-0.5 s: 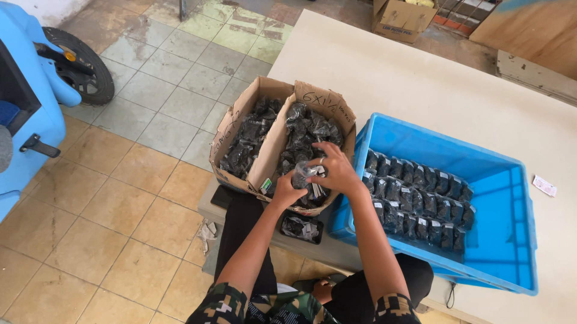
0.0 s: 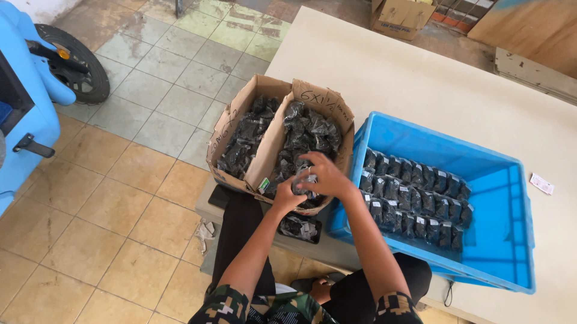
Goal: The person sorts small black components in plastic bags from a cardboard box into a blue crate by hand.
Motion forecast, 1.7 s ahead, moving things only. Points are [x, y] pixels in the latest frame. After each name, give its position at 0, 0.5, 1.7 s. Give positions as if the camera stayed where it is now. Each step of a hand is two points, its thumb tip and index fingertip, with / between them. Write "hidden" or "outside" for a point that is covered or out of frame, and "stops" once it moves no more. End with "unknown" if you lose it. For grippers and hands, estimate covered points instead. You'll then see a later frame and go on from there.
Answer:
right hand: [298, 186]/[300, 182] [317, 154]/[315, 152] [322, 164]/[322, 163]

